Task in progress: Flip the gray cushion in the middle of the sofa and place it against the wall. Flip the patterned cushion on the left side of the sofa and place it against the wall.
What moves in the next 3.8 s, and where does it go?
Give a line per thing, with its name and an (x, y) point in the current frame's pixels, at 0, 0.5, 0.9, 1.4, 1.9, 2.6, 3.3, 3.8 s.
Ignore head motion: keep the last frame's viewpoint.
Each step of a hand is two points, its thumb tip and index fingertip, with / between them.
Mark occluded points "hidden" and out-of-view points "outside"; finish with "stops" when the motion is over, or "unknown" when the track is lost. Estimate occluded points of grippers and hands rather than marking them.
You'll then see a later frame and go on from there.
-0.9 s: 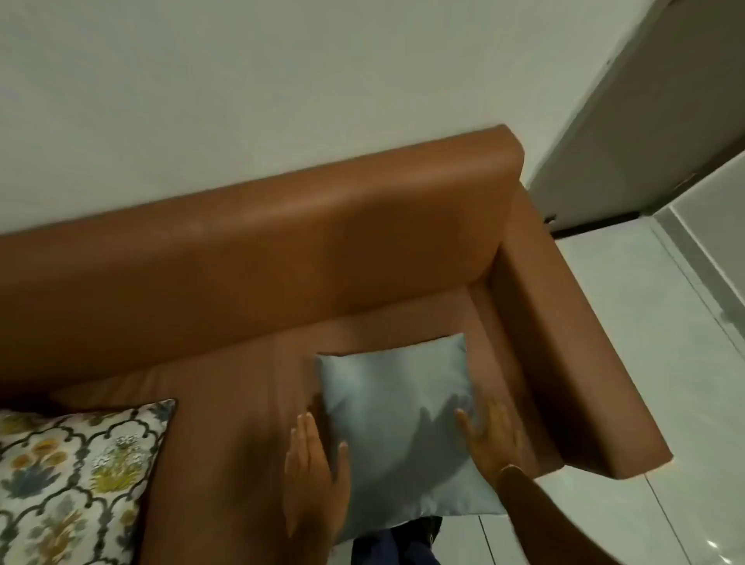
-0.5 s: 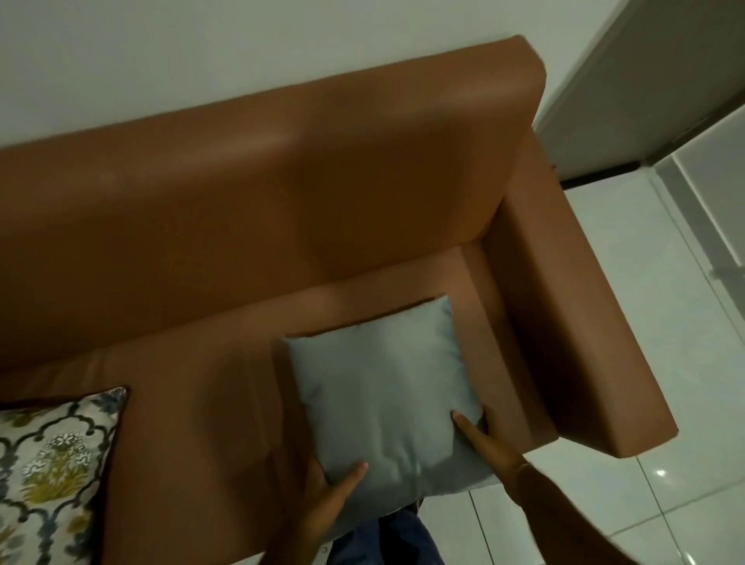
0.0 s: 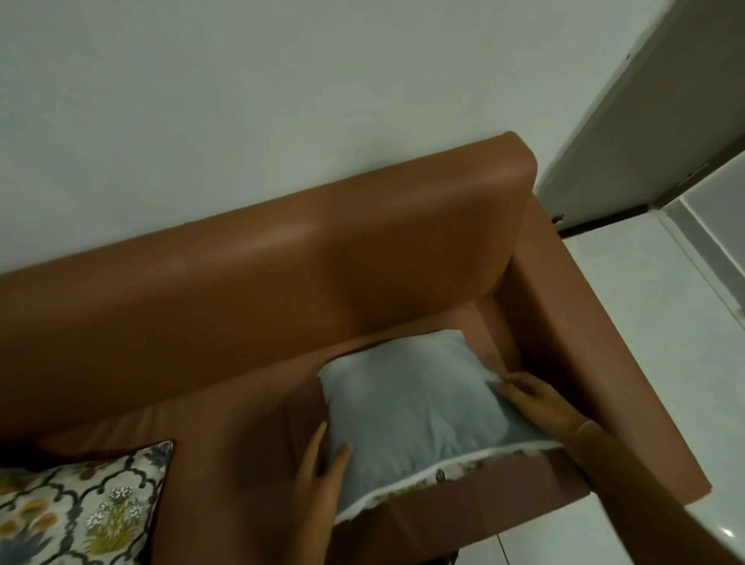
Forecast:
floral cushion with gray back: (421, 414) (378, 323) (386, 326) stops
floral cushion with gray back: (76, 513) (76, 513) (76, 513) (76, 513) (76, 513) (91, 545) (158, 394) (150, 397)
left hand: (353, 443)/(329, 421) (294, 323)/(292, 311) (326, 392)/(275, 371) (139, 542)/(78, 507) outside outside (43, 421)/(48, 390) (10, 422)/outside
right hand: (491, 385)/(495, 384) (446, 278)/(440, 271) (436, 315)/(463, 292) (297, 404)/(328, 349) (153, 495)/(194, 441) (81, 495)/(98, 432) (133, 422)/(180, 381) (119, 414)/(161, 390)

